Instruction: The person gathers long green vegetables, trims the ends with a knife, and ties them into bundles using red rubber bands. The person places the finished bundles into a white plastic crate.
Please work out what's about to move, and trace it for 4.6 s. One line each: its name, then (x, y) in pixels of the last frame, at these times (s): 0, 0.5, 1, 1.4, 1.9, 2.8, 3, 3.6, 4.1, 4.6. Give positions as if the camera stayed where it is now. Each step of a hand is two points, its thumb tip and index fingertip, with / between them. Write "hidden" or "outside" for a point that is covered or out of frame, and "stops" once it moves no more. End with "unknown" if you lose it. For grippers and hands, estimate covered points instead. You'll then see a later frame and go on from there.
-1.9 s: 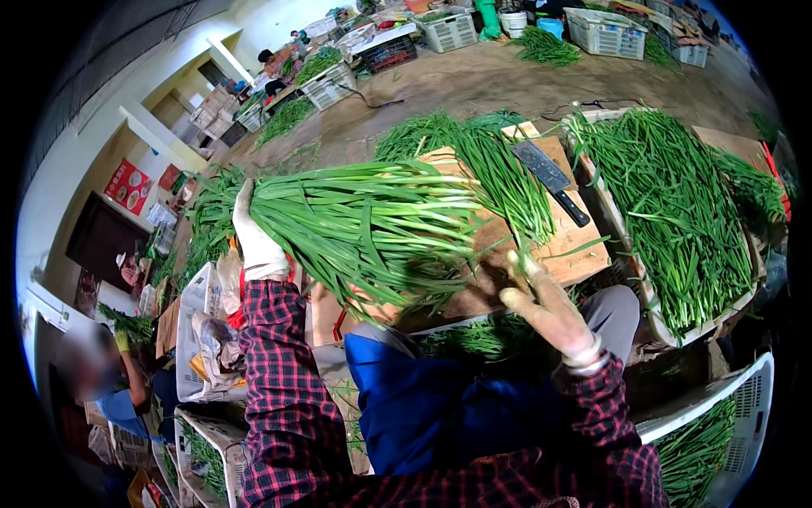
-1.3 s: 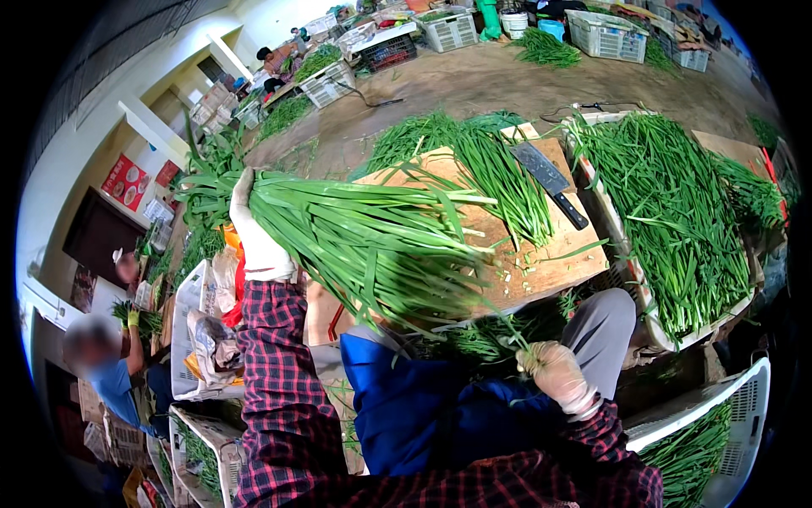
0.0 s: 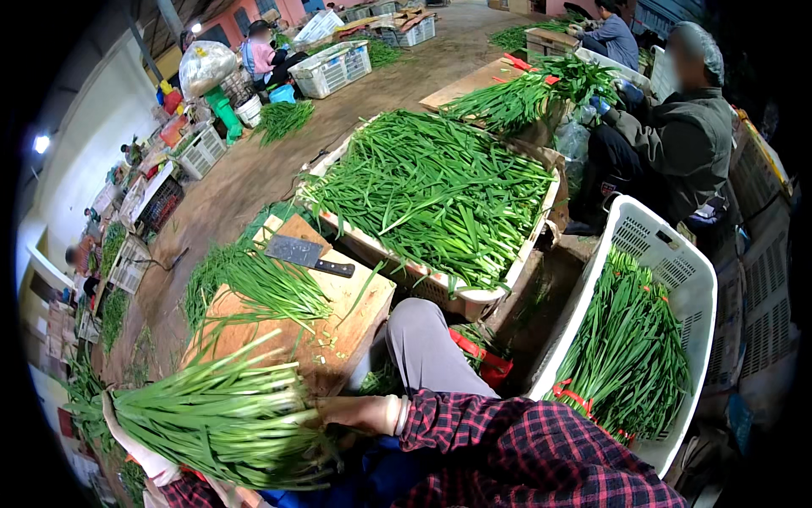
large bunch of green chives: (203, 425) (169, 404) (176, 390) (178, 368) (172, 354) (166, 403) (171, 414) (189, 427) (196, 434) (202, 435)
left hand: (107, 402)/(123, 386) (87, 409)/(89, 390) (97, 406)/(97, 385) (97, 385)/(104, 370) (99, 387)/(105, 370) (97, 426)/(102, 404) (102, 437)/(109, 412) (112, 444)/(121, 427) (111, 441)/(119, 432) (108, 433)/(112, 427)
right hand: (303, 418)/(286, 416) (378, 402)/(372, 388) (328, 371)/(319, 367) (279, 384)/(279, 392) (274, 377)/(261, 380) (358, 388)/(360, 379) (288, 364)/(287, 324) (266, 390)/(250, 352) (360, 371)/(353, 376) (307, 422)/(302, 414)

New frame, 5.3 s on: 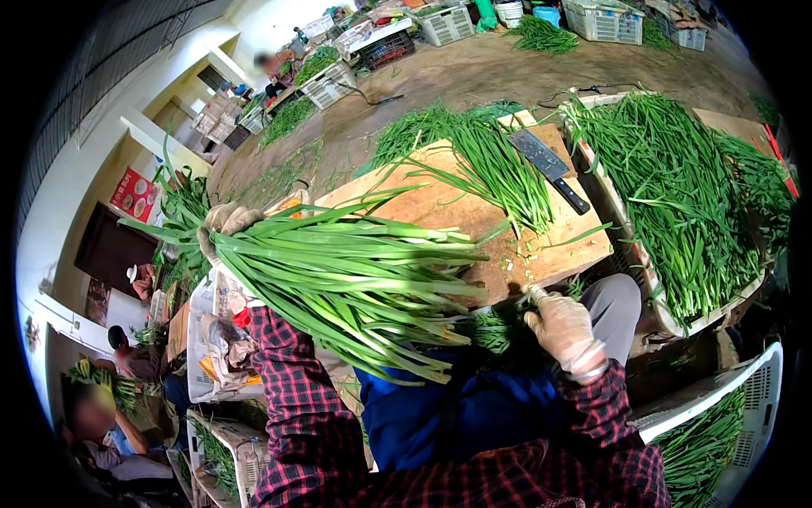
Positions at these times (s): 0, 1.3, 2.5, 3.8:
large bunch of green chives: (324, 277) (311, 310) (329, 293) (338, 263)
left hand: (200, 233)/(209, 236) (166, 285)/(175, 278) (204, 250)/(215, 238) (233, 213)/(246, 207)
right hand: (529, 316)/(533, 286) (517, 286)/(525, 251) (463, 268)/(451, 259) (456, 281)/(445, 277)

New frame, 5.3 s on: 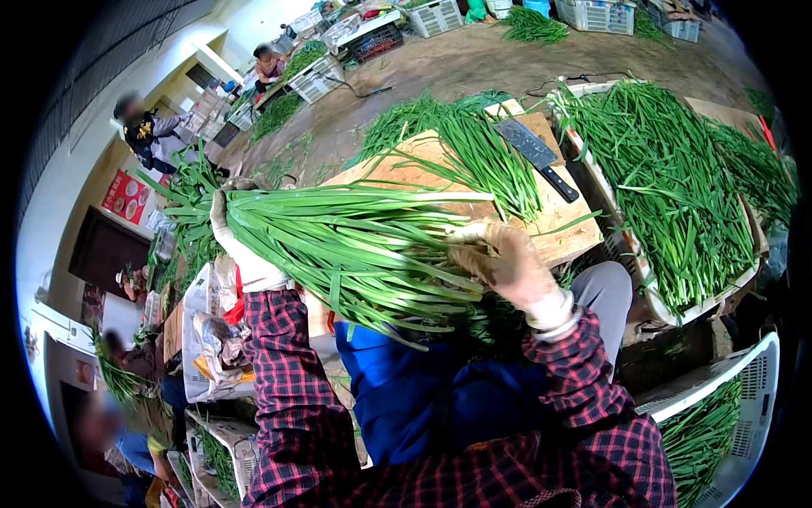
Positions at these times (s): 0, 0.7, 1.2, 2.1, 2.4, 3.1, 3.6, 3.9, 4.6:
large bunch of green chives: (332, 244) (327, 246) (338, 239) (340, 209) (335, 203) (277, 185) (316, 172) (329, 166) (352, 183)
left hand: (221, 195)/(231, 189) (219, 208)/(241, 199) (232, 202)/(258, 192) (235, 183)/(253, 173) (239, 175)/(256, 165) (215, 159)/(207, 137) (249, 144)/(238, 124) (264, 147)/(243, 120) (276, 172)/(257, 146)
right hand: (452, 257)/(452, 242) (472, 275)/(474, 261) (475, 232)/(476, 221) (489, 260)/(475, 263) (504, 287)/(510, 264) (425, 269)/(420, 260) (386, 336)/(385, 310) (410, 272)/(388, 266) (456, 212)/(436, 212)

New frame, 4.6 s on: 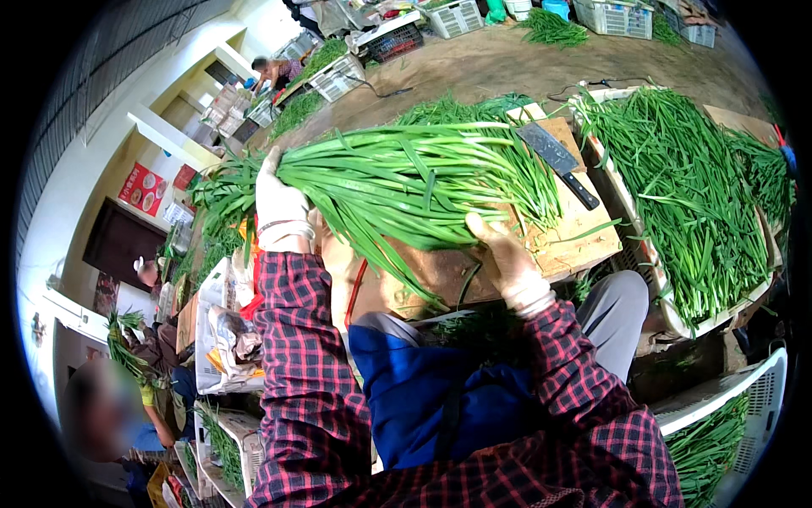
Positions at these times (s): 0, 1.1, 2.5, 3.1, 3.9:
large bunch of green chives: (374, 184) (374, 211) (348, 199) (338, 196) (395, 370)
left hand: (298, 171)/(279, 145) (308, 208)/(288, 182) (269, 200)/(257, 180) (269, 202)/(248, 178) (302, 393)/(327, 371)
right hand: (479, 218)/(458, 217) (464, 250)/(475, 243) (512, 309)/(520, 274) (490, 336)/(491, 298) (501, 328)/(474, 323)

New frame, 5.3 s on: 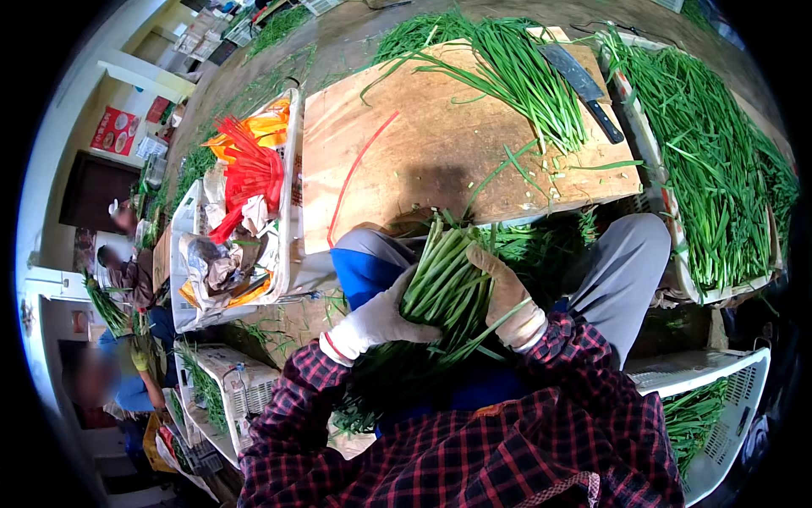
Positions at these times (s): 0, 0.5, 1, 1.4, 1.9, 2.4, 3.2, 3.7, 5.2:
large bunch of green chives: (434, 305) (465, 318) (446, 309) (437, 300) (472, 297) (451, 323) (511, 272) hidden (354, 164)
red tie strip: (354, 170) (354, 170) (354, 170) (354, 170) (354, 170) (374, 150) (383, 135) stops
left hand: (440, 339)/(431, 271) (447, 340)/(463, 309) (427, 322)/(437, 293) (437, 325)/(416, 260) (468, 328)/(457, 259) (377, 173)/(380, 164) (476, 315)/(495, 216) (403, 195)/(366, 102) (406, 165)/(404, 129)
right hand: (481, 240)/(448, 243) (560, 181)/(548, 187) (510, 372)/(524, 338) (454, 296)/(455, 230) (468, 253)/(467, 239) (486, 256)/(484, 239) (608, 164)/(597, 107) unknown

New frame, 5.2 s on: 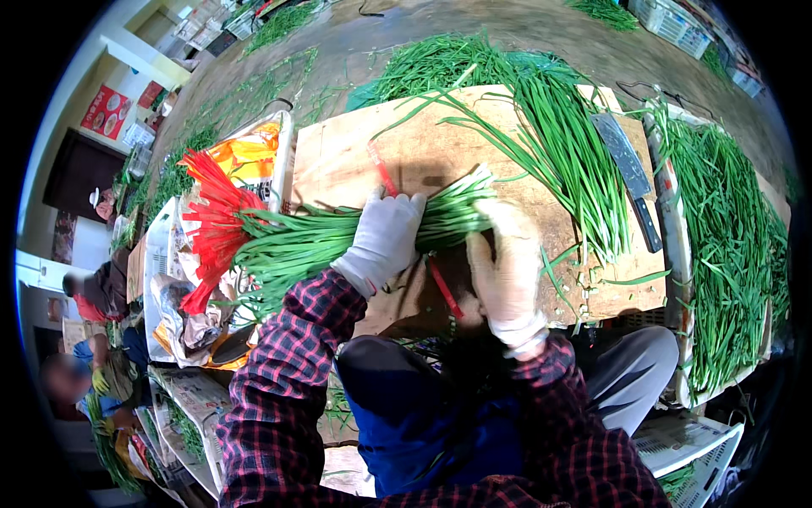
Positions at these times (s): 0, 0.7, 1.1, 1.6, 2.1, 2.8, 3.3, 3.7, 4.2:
large bunch of green chives: (355, 235) (356, 242) (371, 237) (373, 239) (386, 221) (391, 232) (387, 235) (380, 259) (400, 257)
small bunch of green chives: (571, 168) (571, 168) (571, 168) (571, 168) (577, 153) (595, 124) (343, 16) (377, 187) (362, 204)
red tie strip: (434, 273) (442, 257) (456, 248) (471, 276) stops
left hand: (418, 242)/(421, 198) (418, 239)/(411, 192) (429, 236)/(428, 189) (451, 243)/(442, 179) (448, 249)/(442, 182) (459, 246)/(444, 182) (464, 241)/(456, 188) (466, 265)/(460, 206) (468, 203)/(461, 126)
right hand: (481, 235)/(490, 204) (455, 274)/(454, 268) (467, 278)/(467, 279) (461, 201)/(479, 170) (572, 219)/(625, 181) (620, 179)/(621, 180) (461, 93)/(458, 75) (474, 193)/(461, 167) (497, 200)/(467, 182)

